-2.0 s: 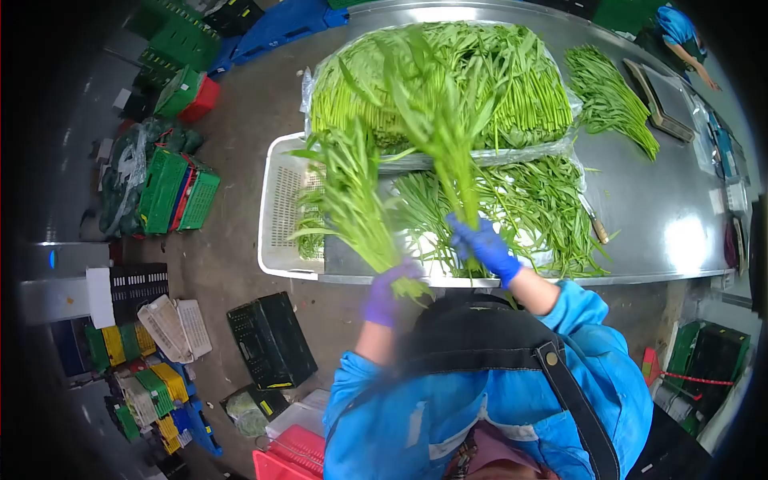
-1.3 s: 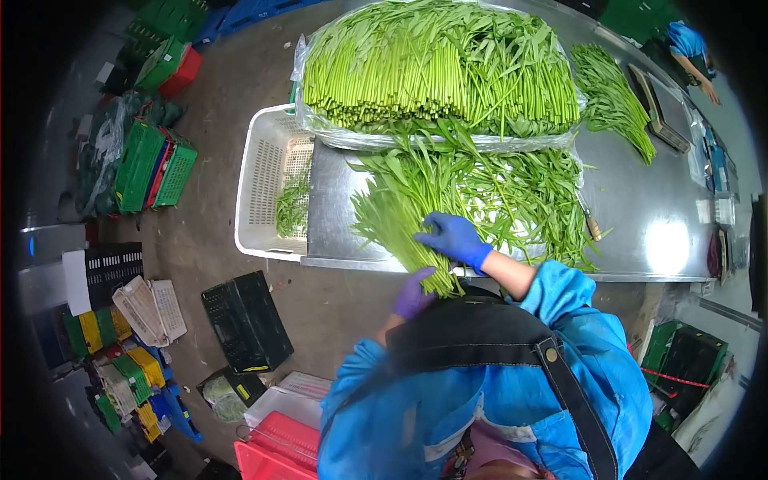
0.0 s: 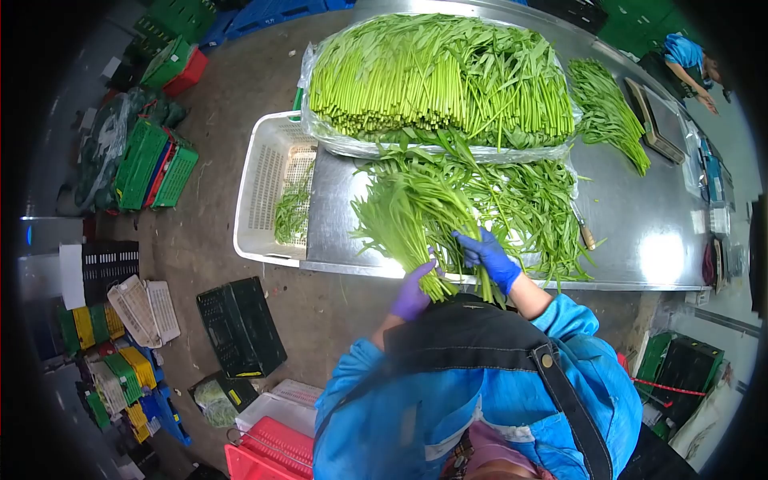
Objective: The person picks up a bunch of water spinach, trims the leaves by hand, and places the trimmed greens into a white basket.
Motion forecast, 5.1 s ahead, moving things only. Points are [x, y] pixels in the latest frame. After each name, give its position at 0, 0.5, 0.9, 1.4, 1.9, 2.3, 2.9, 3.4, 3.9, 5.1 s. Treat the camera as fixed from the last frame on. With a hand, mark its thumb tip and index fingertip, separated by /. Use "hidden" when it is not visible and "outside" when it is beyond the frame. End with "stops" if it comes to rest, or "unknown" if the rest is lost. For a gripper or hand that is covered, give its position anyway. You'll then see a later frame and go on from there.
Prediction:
bunch of water spinach: [401, 228] [399, 231] [394, 234] [391, 232] [389, 225] [378, 189] [390, 192] [400, 194] [400, 196] [380, 196]
left hand: [433, 274]/[437, 265] [432, 272]/[437, 263] [433, 270]/[439, 263] [431, 271]/[432, 260] [424, 273]/[424, 255] [429, 268]/[423, 246] [394, 267]/[407, 245] [402, 264]/[420, 246] [406, 267]/[423, 241] [424, 245]/[415, 226]
right hand: [463, 233]/[460, 234] [430, 247]/[439, 225] [413, 237]/[420, 227] [457, 222]/[456, 223] [470, 225]/[477, 204] [439, 234]/[426, 220] [441, 228]/[438, 218] [429, 238]/[429, 239] [469, 225]/[466, 230] [523, 200]/[522, 192]

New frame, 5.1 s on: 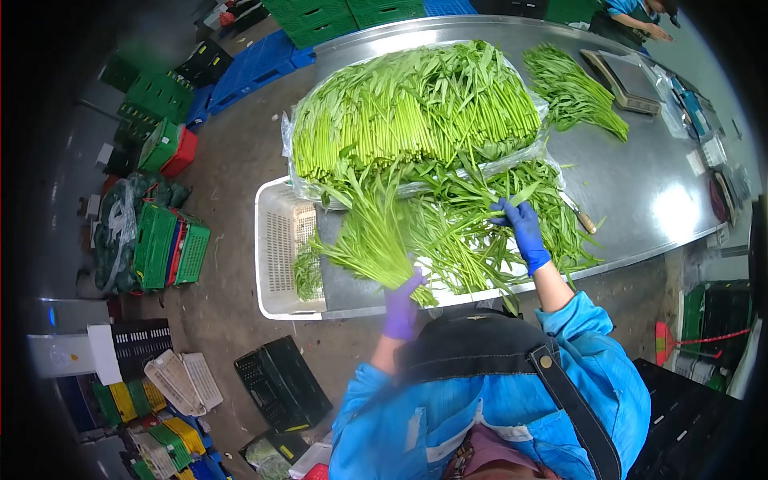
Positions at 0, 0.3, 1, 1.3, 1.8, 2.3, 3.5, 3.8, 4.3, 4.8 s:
bunch of water spinach: [376, 240] [404, 223] [551, 114] [572, 139] [586, 139] stops
pile of loose leaves and stems: [498, 226] [498, 226] [498, 226] [498, 226] [498, 226] [492, 219] [304, 268] stops
knife with wooden handle: [580, 215] [580, 215] [580, 215] [580, 215] [580, 215] [607, 200] [515, 232] [514, 231] [537, 234] [544, 180]
left hand: [420, 275]/[410, 259] [456, 278]/[445, 260] [562, 250]/[551, 233] [570, 245]/[561, 234] [585, 239]/[585, 225] [568, 238]/[580, 225] [299, 305]/[288, 299] [332, 269]/[322, 255] [308, 259]/[295, 256] [359, 167]/[345, 145]
right hand: [503, 209]/[502, 201] [444, 284]/[448, 247] [603, 165]/[594, 143] [606, 152]/[604, 138] [583, 225]/[579, 208] [608, 208]/[605, 200] [527, 233]/[528, 230] [525, 236]/[526, 234] [543, 250]/[544, 243] [510, 169]/[512, 148]

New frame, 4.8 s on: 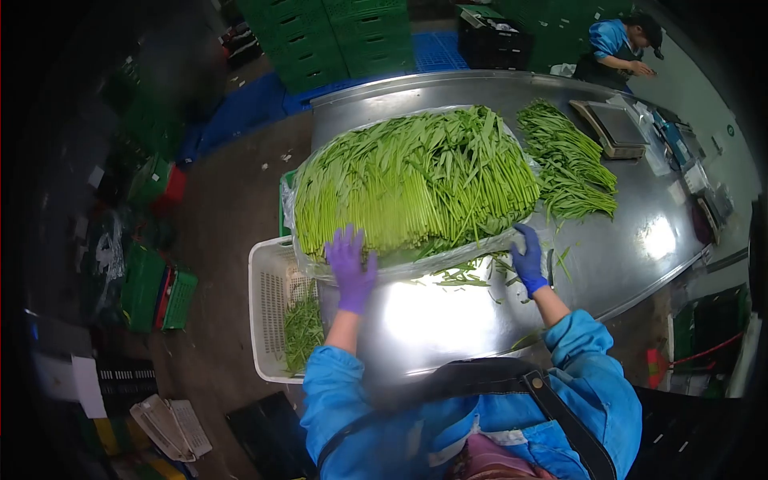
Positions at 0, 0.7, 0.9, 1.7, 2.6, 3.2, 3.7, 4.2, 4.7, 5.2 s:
knife with wooden handle: [551, 269] [551, 269] [551, 269] [551, 269] [551, 269] [551, 269] [551, 269] [551, 269] [554, 285] [525, 291]
bunch of water spinach: hidden hidden hidden [421, 183] [462, 170] [454, 168] [547, 107] [412, 318] [428, 323] [419, 320]
left hand: [371, 252]/[358, 230] [387, 214]/[371, 189] [393, 207]/[366, 183] [383, 208]/[358, 186] [412, 202]/[390, 176] [442, 175]/[454, 180] [456, 215]/[447, 192] [503, 352]/[504, 338] [484, 321]/[477, 285] [472, 300]/[462, 288]
right hand: [514, 246]/[516, 227] [403, 212]/[431, 182] [401, 211]/[432, 179] [412, 213]/[436, 174] [484, 191]/[476, 183] [452, 195]/[453, 179] [550, 184]/[535, 164] [485, 319]/[461, 298] [547, 282]/[559, 265] [524, 299]/[519, 293]

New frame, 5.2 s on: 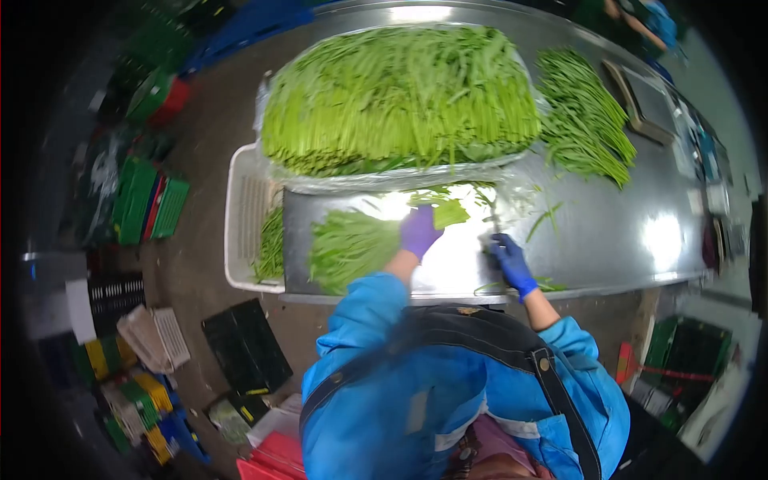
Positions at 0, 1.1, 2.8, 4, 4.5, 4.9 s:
knife with wooden handle: [496, 234] [506, 242] [531, 241] stops
bunch of water spinach: [378, 240] [364, 236] [379, 243] [385, 251] [389, 254] [392, 255]
left hand: [441, 230]/[431, 214] [424, 207]/[402, 195] [362, 284]/[353, 256] [380, 292]/[385, 273] [386, 293]/[393, 280] [385, 292]/[393, 287]
right hand: [496, 243]/[493, 235] [504, 258]/[509, 245] [471, 203]/[470, 208] [407, 249]/[430, 206] [411, 236]/[420, 207] [418, 229]/[430, 194]

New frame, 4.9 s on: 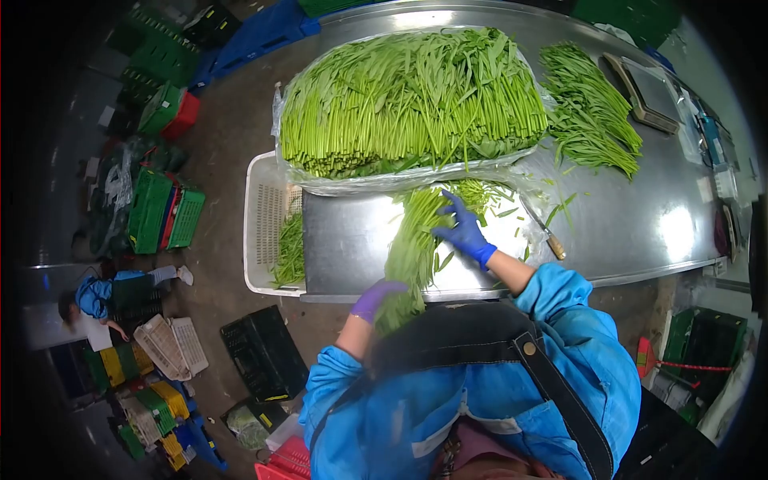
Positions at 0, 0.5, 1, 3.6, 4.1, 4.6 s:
right hand: [436, 224]/[446, 190] [441, 234]/[449, 222] [445, 218]/[444, 207] [410, 254]/[413, 240] [404, 257]/[410, 259] [402, 257]/[412, 259]

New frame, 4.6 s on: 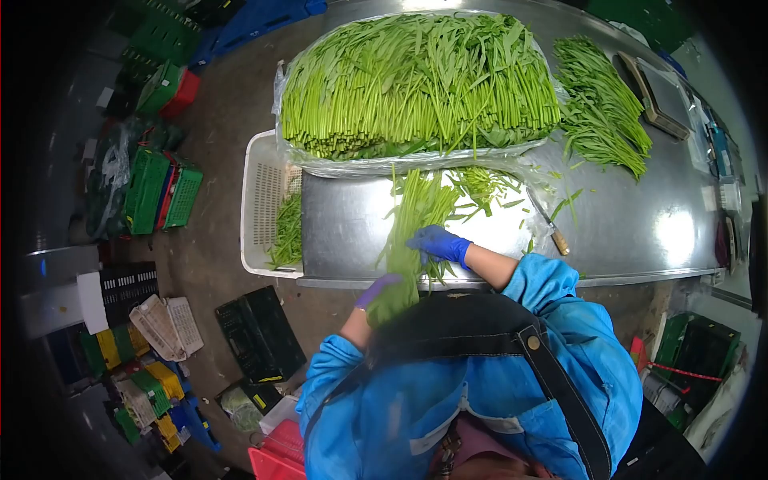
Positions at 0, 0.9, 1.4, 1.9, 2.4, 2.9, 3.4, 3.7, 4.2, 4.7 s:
bunch of water spinach: [407, 240] [414, 239] [409, 235] [414, 234] [417, 232] [423, 235] [420, 242] [411, 247] [405, 250] [402, 252]
left hand: [398, 276]/[411, 269] [408, 283]/[415, 264] [403, 284]/[399, 265] [408, 284]/[398, 263] [408, 283]/[393, 259] [407, 282]/[393, 253] [404, 274]/[394, 247] [393, 275]/[389, 240] [381, 270]/[394, 237] [379, 266]/[396, 235]
right hand: [404, 244]/[414, 247] [430, 236]/[425, 237] [450, 228]/[460, 206] [439, 217]/[437, 213] [426, 238]/[431, 210] [461, 204]/[468, 182] [442, 218]/[446, 191] [436, 234]/[443, 193] [430, 235]/[435, 214] [421, 239]/[420, 222]

